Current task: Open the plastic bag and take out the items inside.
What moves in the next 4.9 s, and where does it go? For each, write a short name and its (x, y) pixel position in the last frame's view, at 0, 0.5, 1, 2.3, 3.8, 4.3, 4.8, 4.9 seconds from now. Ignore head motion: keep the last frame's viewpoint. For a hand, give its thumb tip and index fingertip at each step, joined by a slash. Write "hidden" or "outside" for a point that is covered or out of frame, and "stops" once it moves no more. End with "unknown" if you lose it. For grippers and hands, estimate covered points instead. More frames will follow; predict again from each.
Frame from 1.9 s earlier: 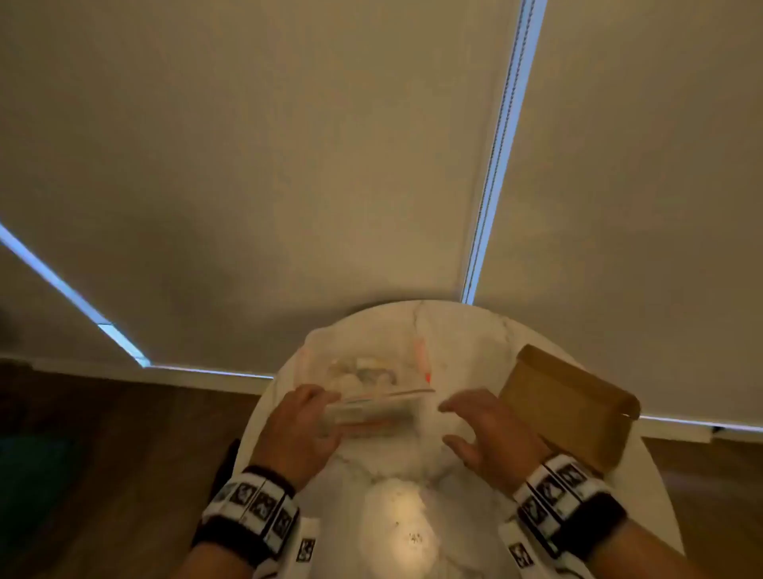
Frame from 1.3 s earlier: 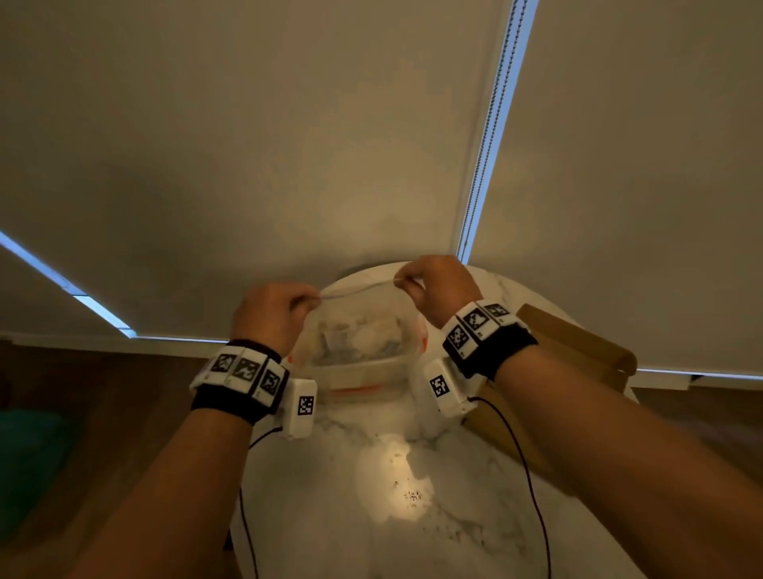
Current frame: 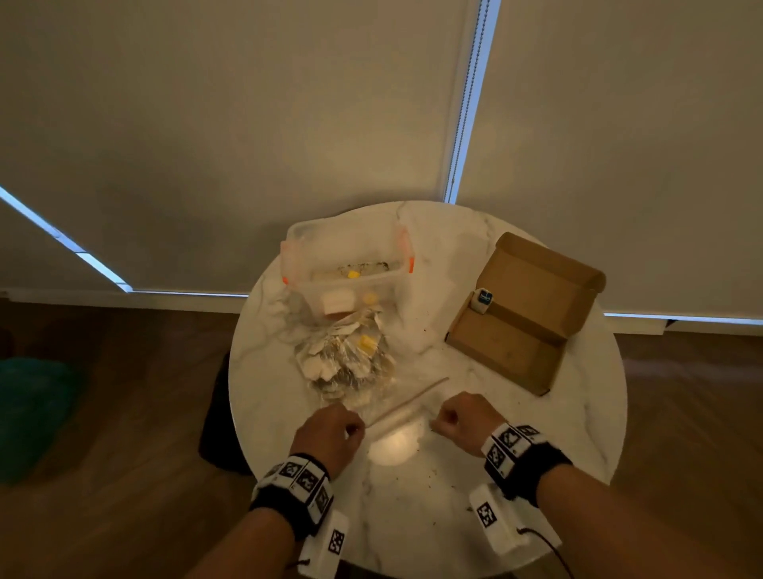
clear zip plastic bag: (364, 372) (360, 369) (357, 363) (366, 354) (384, 407) (391, 416) (392, 411) (391, 408)
left hand: (362, 427)/(364, 428) (385, 420)/(378, 415) (364, 390)/(367, 393) (377, 392)/(382, 386) (345, 345)/(344, 360) (329, 342)/(329, 361) (332, 340)/(333, 358) (328, 333)/(330, 351)
right hand: (430, 422)/(447, 434) (392, 407)/(385, 418) (401, 427)/(392, 439) (402, 361)/(397, 385) (445, 357)/(438, 372) (470, 387)/(462, 399) stops

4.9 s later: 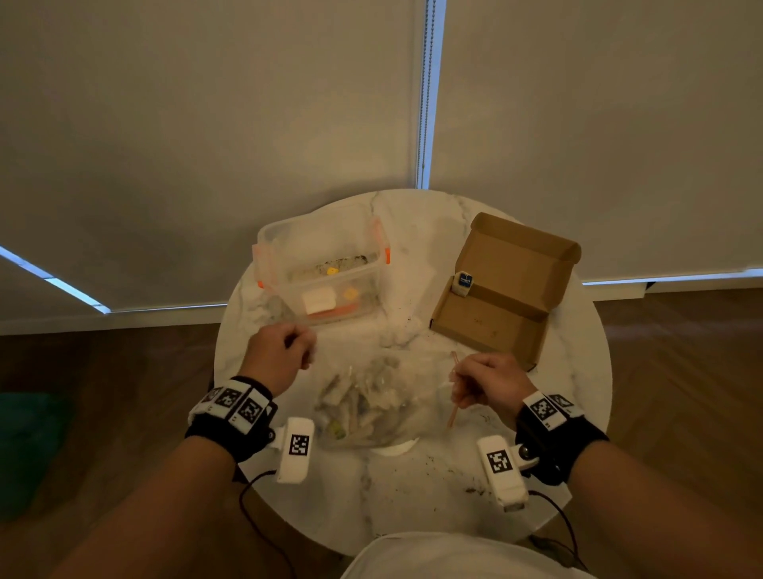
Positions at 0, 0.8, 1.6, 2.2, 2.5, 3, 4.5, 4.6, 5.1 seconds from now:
clear zip plastic bag: (379, 401) (376, 377) (373, 355) (363, 387) (365, 387) (368, 381) (361, 363) (356, 365) (361, 349)
left hand: (308, 334)/(312, 351) (312, 424)/(311, 430) (303, 367)/(304, 377) (292, 373)/(286, 373) (318, 323)/(305, 333) (310, 327)/(311, 337) (290, 393)/(288, 393) (320, 365)/(320, 368) (365, 375)/(368, 358)
right hand: (459, 371)/(452, 384) (443, 400)/(446, 407) (441, 343)/(438, 349) (423, 383)/(429, 398) (422, 362)/(421, 370) (436, 376)/(435, 382) (416, 400)/(414, 408) (410, 399)/(407, 406) (413, 377)/(403, 379)

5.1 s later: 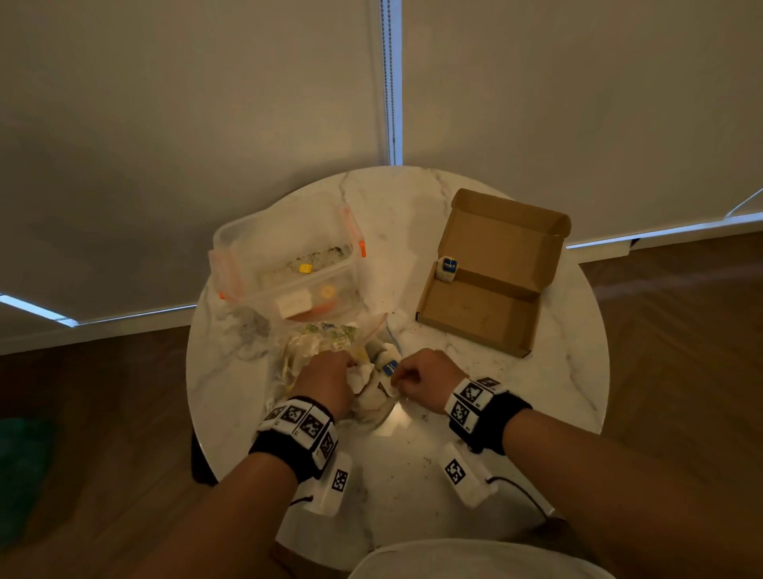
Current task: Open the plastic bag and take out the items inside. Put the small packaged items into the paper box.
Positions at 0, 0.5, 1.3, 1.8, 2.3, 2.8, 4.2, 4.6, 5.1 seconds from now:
clear zip plastic bag: (342, 358) (315, 351) (311, 355) (326, 374) (306, 503) stops
bunch of tea bags: hidden hidden (356, 359) (385, 339) (409, 329) (398, 357) (367, 373) (365, 376) (347, 349)
tea bag with blue tag: hidden hidden hidden hidden hidden hidden (403, 325) (417, 288) (426, 313)
left hand: (350, 384)/(352, 363) (338, 386)/(342, 363) (334, 384)/(337, 362) (353, 374)/(349, 354) (412, 388)/(394, 320) (410, 374)/(415, 352) (388, 358)/(395, 353) (378, 362)/(384, 357) (372, 336)/(368, 338)
right hand: (401, 382)/(391, 384) (358, 403)/(334, 364) (366, 374)/(368, 360) (392, 358)/(391, 349) (408, 354)/(407, 337) (405, 390)/(395, 380) (416, 314)/(413, 317) (436, 272)/(431, 268) (428, 298)/(428, 306)

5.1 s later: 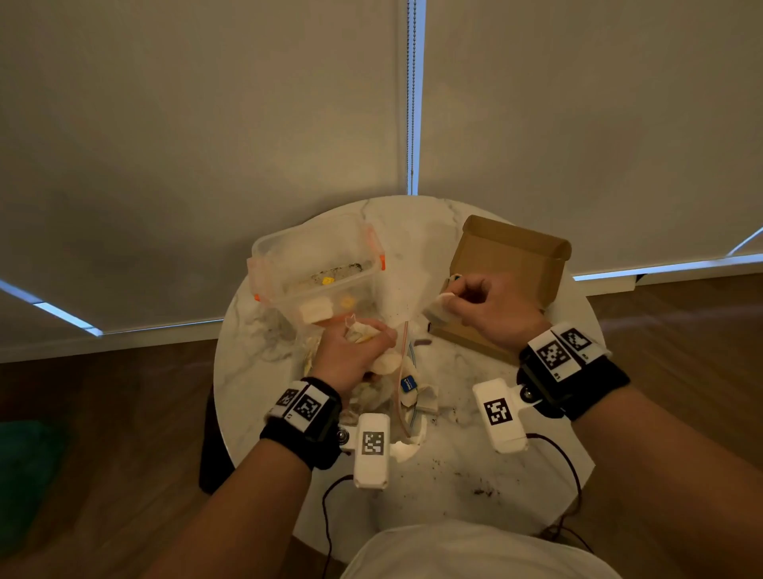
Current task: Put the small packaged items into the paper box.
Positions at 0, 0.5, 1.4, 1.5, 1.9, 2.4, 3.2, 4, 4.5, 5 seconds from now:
bunch of tea bags: (370, 340) (387, 322) (371, 306) (370, 302) (366, 297) (370, 309) (374, 320) (376, 319) (368, 309) (360, 310)
tea bag with blue tag: (440, 309) (410, 307) (410, 312) (409, 309) (406, 304) (415, 321) (418, 337) (417, 328) (389, 341) (448, 320)
left hand: (392, 330)/(388, 332) (412, 324)/(409, 301) (391, 302)/(392, 301) (390, 298)/(390, 297) (389, 296)/(389, 292) (399, 311)/(398, 310) (402, 324)/(400, 325) (403, 321)/(411, 316) (396, 312)/(402, 308) (384, 317)/(393, 312)
right hand: (442, 297)/(442, 303) (418, 289)/(409, 308) (405, 344)/(400, 320) (405, 354)/(397, 346) (410, 372)/(399, 370) (428, 336)/(422, 337) (429, 315)/(416, 312) (425, 314)/(425, 307) (398, 342)/(391, 335) (457, 306)/(452, 299)

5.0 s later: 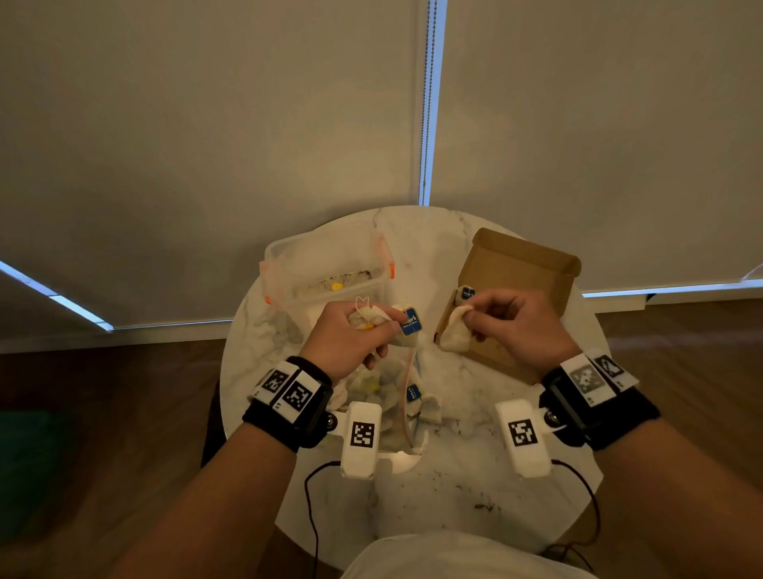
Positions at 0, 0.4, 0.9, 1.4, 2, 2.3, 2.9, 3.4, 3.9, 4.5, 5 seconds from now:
bunch of tea bags: (370, 318) (380, 325) (381, 323) (382, 312) (396, 308) (396, 310) (394, 311) (392, 311) (393, 311) (395, 336) (400, 356)
tea bag with blue tag: (455, 331) (420, 328) (421, 327) (466, 298) (458, 300) (461, 298) stops
tea bag with yellow tag: hidden hidden hidden hidden hidden hidden hidden hidden hidden (398, 332) (408, 347)
left hand: (393, 326)/(402, 321) (404, 332)/(414, 329) (404, 328)/(413, 323) (404, 315)/(410, 313) (414, 311)/(419, 310) (414, 314)/(419, 311) (411, 315)/(417, 312) (410, 314)/(416, 310) (414, 312)/(416, 306) (389, 304)/(419, 316) (399, 331)/(424, 339)
right hand: (465, 317)/(461, 311) (429, 311)/(421, 310) (426, 322)/(421, 319) (472, 299)/(474, 293) (461, 306)/(466, 304) (462, 303)/(468, 311) (467, 304)/(469, 314) (474, 304)/(472, 313) (482, 310)/(474, 316) (401, 326)/(398, 308) (409, 347)/(409, 326)

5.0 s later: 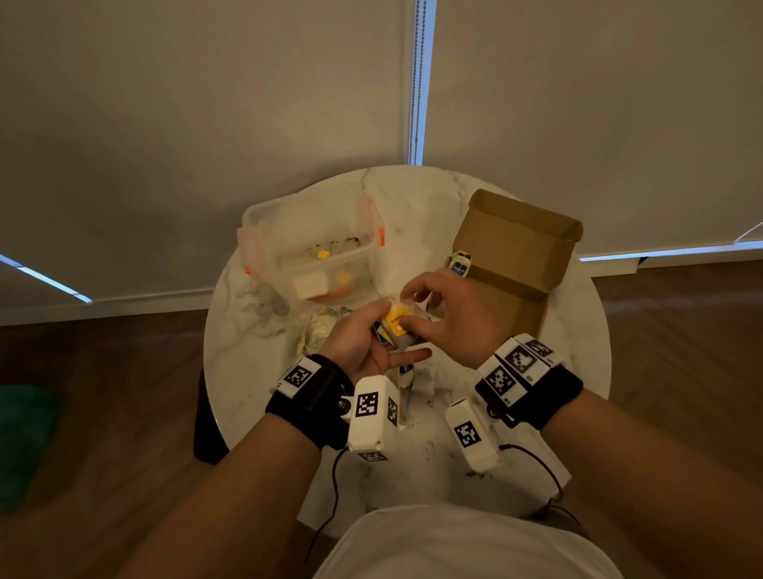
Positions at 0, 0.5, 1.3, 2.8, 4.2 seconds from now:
bunch of tea bags: (391, 331) (394, 329) (381, 308) (374, 293) (383, 277)
tea bag with yellow tag: (399, 321) (403, 320) (431, 303) (417, 302) (467, 269)
left hand: (390, 304)/(417, 311) (390, 300)/(415, 311) (364, 290)/(383, 290) (403, 296)/(407, 293) (408, 271)/(411, 273)
right hand: (401, 321)/(400, 299) (400, 317)/(400, 296) (429, 304)/(433, 294) (417, 300)/(415, 293) (466, 274)/(469, 271)

